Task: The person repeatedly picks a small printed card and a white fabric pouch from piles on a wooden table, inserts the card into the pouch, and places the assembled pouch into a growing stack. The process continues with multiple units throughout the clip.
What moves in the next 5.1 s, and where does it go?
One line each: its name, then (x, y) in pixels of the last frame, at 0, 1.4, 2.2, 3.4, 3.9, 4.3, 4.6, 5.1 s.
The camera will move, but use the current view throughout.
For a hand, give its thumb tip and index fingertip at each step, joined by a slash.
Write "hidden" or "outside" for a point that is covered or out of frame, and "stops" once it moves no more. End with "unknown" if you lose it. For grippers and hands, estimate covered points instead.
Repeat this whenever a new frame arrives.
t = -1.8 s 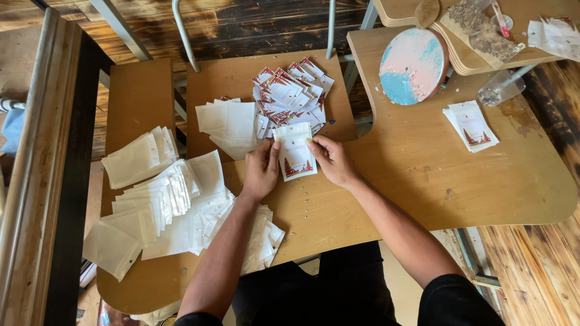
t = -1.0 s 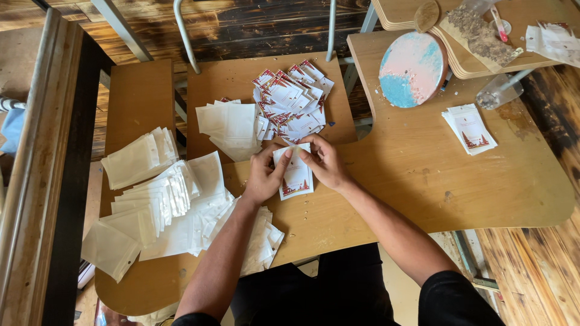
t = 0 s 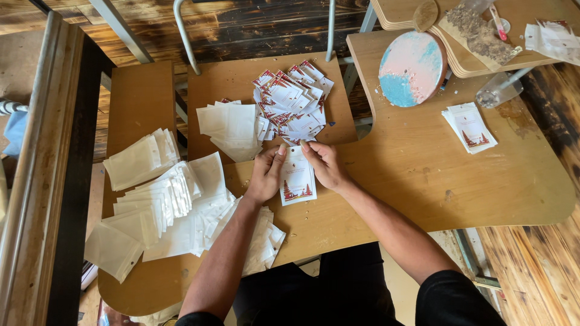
white pouch with printed card inside: (297, 175) (293, 158) (360, 156) (470, 121) (473, 127) stops
left hand: (282, 147)/(288, 166) (275, 147)/(282, 154) (281, 159)/(293, 148) (288, 162)/(298, 151) (284, 157)/(294, 146) (296, 172)/(296, 166) stops
right hand: (303, 145)/(304, 163) (306, 147)/(306, 157) (373, 146)/(373, 139) (495, 108)/(492, 119) (303, 169)/(306, 170) (273, 127)/(259, 112) (248, 120)/(221, 116) (241, 113)/(225, 111)

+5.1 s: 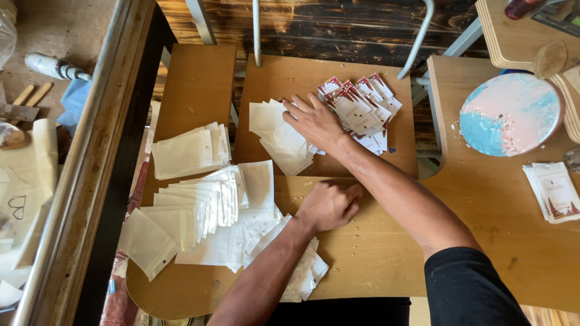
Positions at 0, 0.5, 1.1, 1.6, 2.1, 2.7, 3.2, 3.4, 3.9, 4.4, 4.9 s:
white pouch: (288, 130) (332, 128) (350, 164) (355, 179) (354, 184) (353, 179) (351, 173) (349, 174) (346, 176) stops
left hand: (357, 203)/(354, 200) (346, 172)/(332, 170) (345, 169)/(343, 176) (350, 176)/(351, 171) (345, 175)/(350, 177) (345, 185)/(356, 161) (348, 185)/(342, 146) (374, 206)/(376, 160) (359, 202)/(369, 165) (358, 199)/(366, 167) (357, 194)/(362, 167)
right hand: (302, 121)/(286, 115) (336, 149)/(341, 112) (361, 182)/(376, 164) (376, 177)/(375, 181) (372, 176)/(372, 181) (375, 173)/(373, 168) (374, 177)/(373, 176) (370, 180)/(369, 181) (363, 184)/(364, 185) (362, 188)/(360, 184) (389, 176)/(369, 158)

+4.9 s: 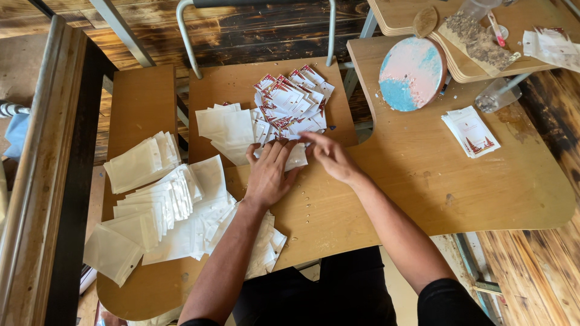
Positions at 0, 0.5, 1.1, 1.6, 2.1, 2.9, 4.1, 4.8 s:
card printed with red trees: hidden hidden (297, 106) (291, 107) (293, 108) (296, 106) (324, 151) (317, 158)
right hand: (313, 143)/(299, 133) (293, 115)/(280, 84) (292, 115)/(288, 104) (291, 125)/(293, 100) (294, 125)/(302, 96) (301, 123)/(303, 93) (319, 162)/(322, 139) (315, 165)/(314, 147)

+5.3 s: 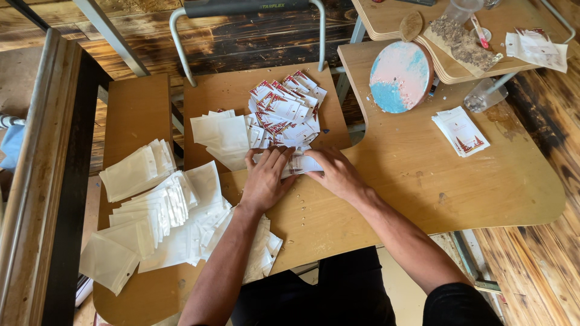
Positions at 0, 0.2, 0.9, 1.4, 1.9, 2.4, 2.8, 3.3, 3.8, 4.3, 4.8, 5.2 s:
card printed with red trees: (304, 163) (301, 163) (301, 159) (296, 161) (294, 163) (297, 162) (295, 162) (293, 163) (292, 164) stops
right hand: (307, 171)/(304, 152) (309, 172)/(304, 153) (318, 155)/(317, 154) (312, 156)/(312, 156) (305, 159)/(304, 155) (308, 156)/(313, 164) (308, 160)/(312, 163) (306, 161)/(303, 160) (303, 163)/(305, 164) (299, 164)/(298, 161) (302, 167)/(306, 166) (302, 168)/(307, 166)

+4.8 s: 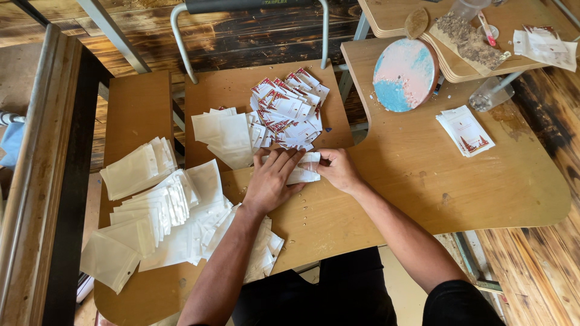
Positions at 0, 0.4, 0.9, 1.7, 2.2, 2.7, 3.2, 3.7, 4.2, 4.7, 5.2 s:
white pouch: (293, 168) (293, 167) (295, 169) (295, 151) (294, 155) (294, 158) (292, 176) (294, 179) (296, 178) (291, 168) (295, 158)
card printed with red trees: (295, 168) (295, 167) (296, 169) (294, 155) (295, 159) (295, 163) (292, 180) (294, 183) (296, 181) (292, 172) (296, 162)
left hand: (302, 184)/(304, 151) (303, 184)/(304, 152) (304, 185)/(305, 154) (281, 157)/(276, 131) (276, 156)/(267, 130) (277, 156)/(270, 130) (284, 155)/(281, 154) (282, 154)/(280, 156) (278, 148)/(285, 158) (264, 148)/(276, 146) (280, 160)/(274, 135)
right hand: (305, 167)/(308, 166) (304, 167)/(309, 166) (304, 167)/(308, 165) (303, 161)/(304, 163) (308, 151)/(306, 155) (303, 141)/(304, 150) (288, 153)/(288, 148) (291, 151)/(289, 160) (305, 148)/(308, 167) (302, 158)/(304, 165) (307, 151)/(306, 156)

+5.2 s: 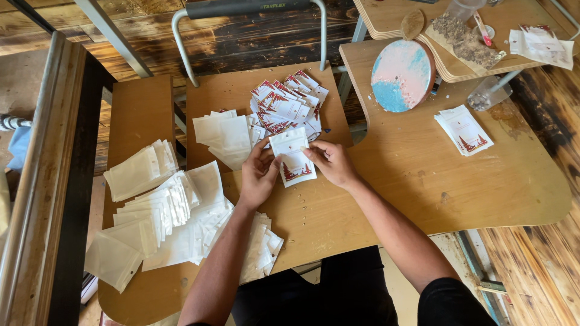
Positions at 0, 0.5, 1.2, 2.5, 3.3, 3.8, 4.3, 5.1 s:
white pouch: (294, 158) (334, 156) (474, 123) (462, 131) stops
card printed with red trees: (295, 162) (337, 158) (475, 128) (465, 135) stops
white pouch: hidden hidden hidden (231, 133) (227, 133) (238, 137) (281, 156) (285, 156)
left hand: (280, 160)/(274, 136) (275, 170)/(279, 139) (286, 166)/(294, 146) (255, 146)/(258, 134) (232, 147)/(221, 143) (239, 143)/(215, 136) (266, 151)/(272, 148) (264, 147)/(268, 135)
right hand: (305, 151)/(305, 155) (341, 142)/(334, 143) (491, 118)/(489, 116) (290, 185)/(292, 183) (236, 154)/(224, 133) (249, 139)/(245, 125) (281, 183)/(288, 121) (296, 155)/(300, 155)

